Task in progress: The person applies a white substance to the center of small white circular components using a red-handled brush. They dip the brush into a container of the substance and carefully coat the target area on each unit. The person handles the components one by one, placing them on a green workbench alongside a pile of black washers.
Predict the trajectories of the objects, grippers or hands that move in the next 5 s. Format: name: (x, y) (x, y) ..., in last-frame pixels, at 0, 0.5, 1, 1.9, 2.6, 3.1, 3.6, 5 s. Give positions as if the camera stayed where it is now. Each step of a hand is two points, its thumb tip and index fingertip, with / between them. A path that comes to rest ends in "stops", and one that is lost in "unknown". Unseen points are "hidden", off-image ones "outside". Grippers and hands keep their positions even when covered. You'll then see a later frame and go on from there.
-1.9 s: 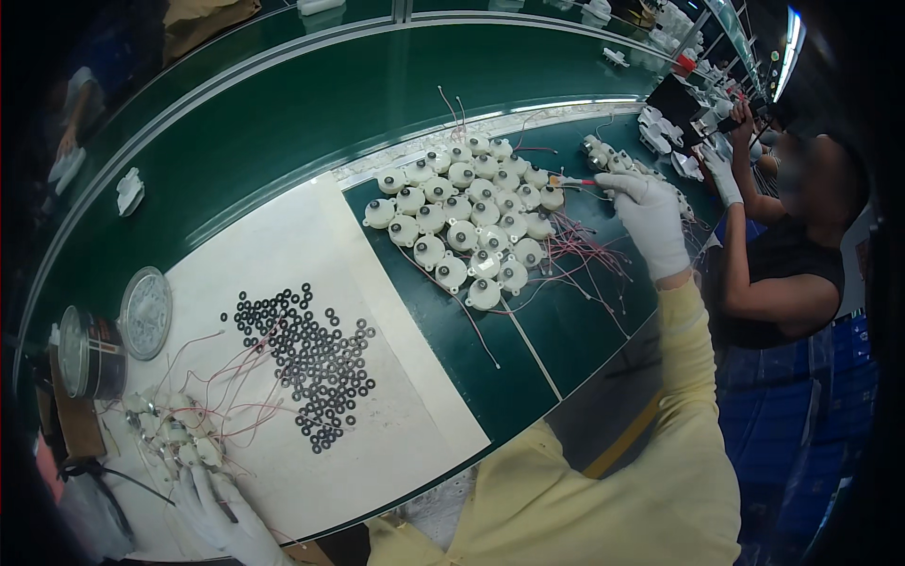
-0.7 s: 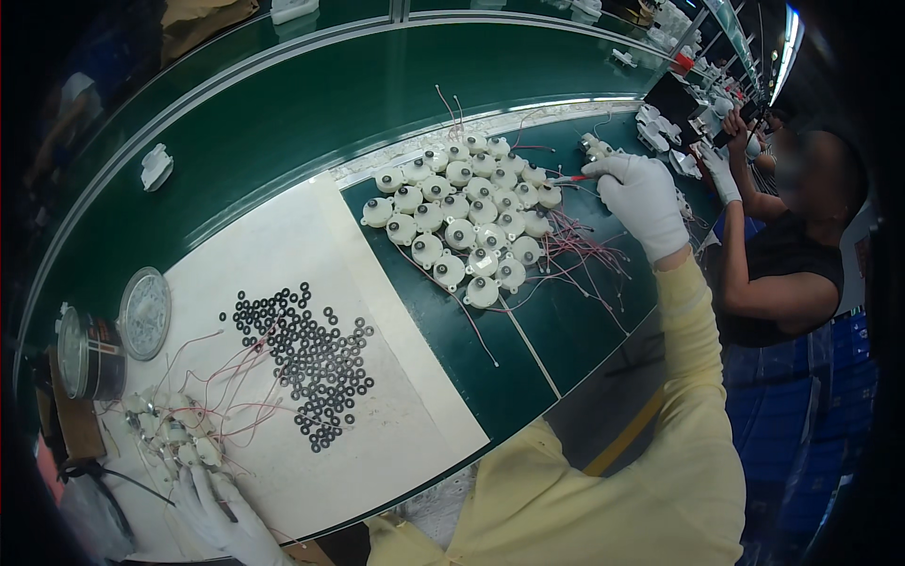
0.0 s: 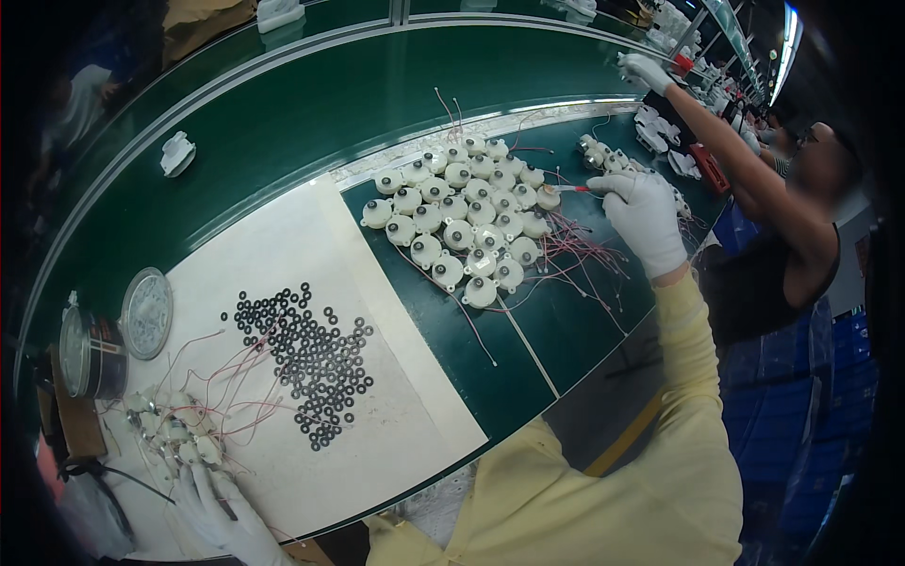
red-handled brush: (578, 188) (577, 183) (584, 186) (561, 165) (566, 161) (568, 173) (566, 170) (388, 399)
left hand: (216, 482)/(191, 464) (215, 482)/(191, 462) (214, 482)/(190, 464) (215, 481)/(191, 464) (215, 480)/(191, 461) (216, 482)/(191, 462) (216, 481)/(193, 463) (232, 550)/(190, 539)
right hand: (611, 194)/(595, 185) (612, 186)/(595, 178) (617, 188)/(601, 180) (595, 172)/(577, 159) (597, 169)/(578, 156) (604, 178)/(585, 164) (595, 175)/(578, 164) (425, 432)/(382, 409)

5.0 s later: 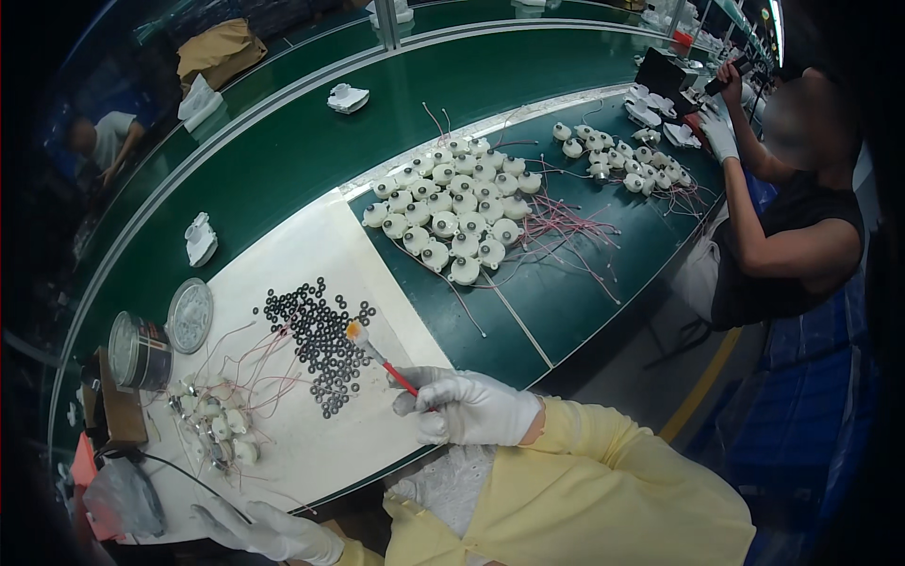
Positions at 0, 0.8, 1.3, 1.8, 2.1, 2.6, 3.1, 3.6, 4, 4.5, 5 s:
red-handled brush: (393, 372) (182, 411) (172, 351) (170, 373) stops
left hand: (243, 503)/(207, 491) (204, 424)/(224, 411) (177, 348)/(174, 353) (160, 323)/(145, 308) (269, 272)/(261, 221) (356, 282)/(338, 204) (374, 274)/(353, 195) (385, 274)/(365, 191) (390, 271)/(367, 193) (395, 271)/(368, 195) (401, 270)/(381, 190)
right hand: (421, 397)/(385, 378) (444, 445)/(416, 433) (454, 463)/(429, 457) (451, 455)/(427, 449) (448, 420)/(428, 408) (445, 429)/(421, 415) (442, 428)/(420, 413) (446, 431)/(423, 415) (449, 429)/(424, 414) (450, 431)/(425, 416) (411, 407)/(382, 372)

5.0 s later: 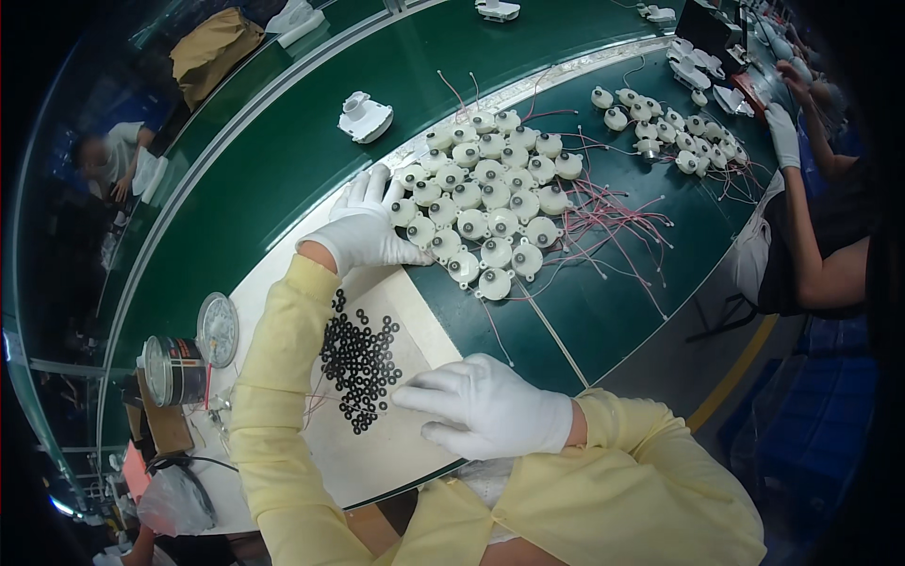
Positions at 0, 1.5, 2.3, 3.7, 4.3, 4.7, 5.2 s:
bunch of white round components with wires: (488, 195) (560, 189) (563, 173) (558, 200) stops
left hand: (428, 266)/(401, 174) (437, 257)/(427, 225) (492, 190)/(492, 95) (502, 298)/(487, 287) (440, 486)/(434, 469) (306, 428)/(277, 400) (240, 434)/(224, 420)
right hand: (436, 428)/(406, 395) (565, 336)/(558, 315) (560, 367)/(549, 348) (432, 367)/(431, 335) (452, 371)/(443, 351) (487, 345)/(476, 324) (518, 327)/(512, 301)

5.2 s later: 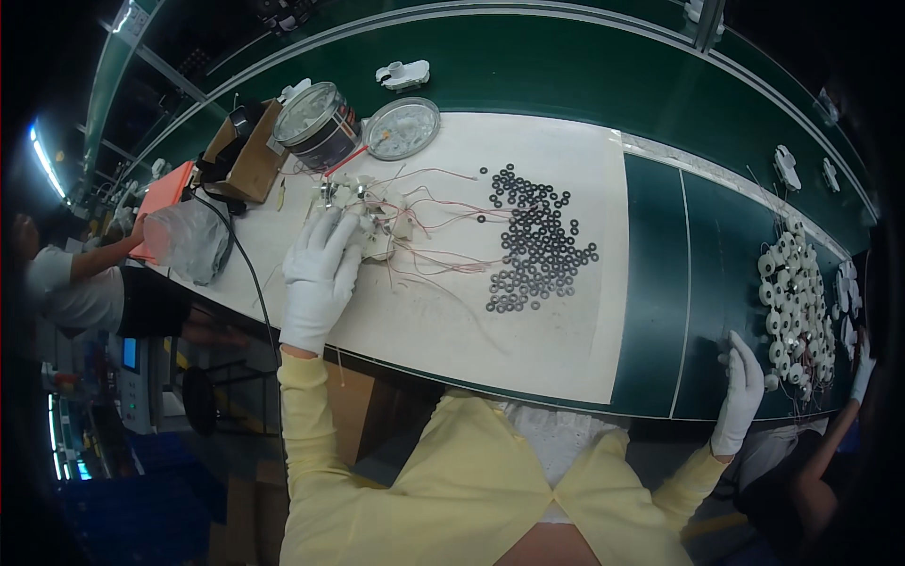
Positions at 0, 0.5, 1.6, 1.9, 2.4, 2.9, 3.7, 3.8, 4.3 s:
white round component with red wire: hidden hidden (493, 95) (672, 307) (667, 288) (653, 300) (651, 298) (658, 300) (679, 305)
left hand: (356, 250)/(356, 217) (386, 253)/(380, 242) (431, 220)/(427, 217) (417, 256)/(415, 244) (414, 261)/(414, 247) (404, 274)/(433, 242) (446, 331)/(453, 293) (480, 346)/(471, 289) (518, 358)/(507, 287)
right hand: (733, 355)/(733, 335) (516, 243)/(504, 227) (493, 163)/(452, 49) (664, 344)/(645, 308) (657, 303)/(667, 271) (678, 319)/(650, 308) (658, 302)/(665, 265) (668, 296)/(675, 277) (670, 304)/(675, 292)

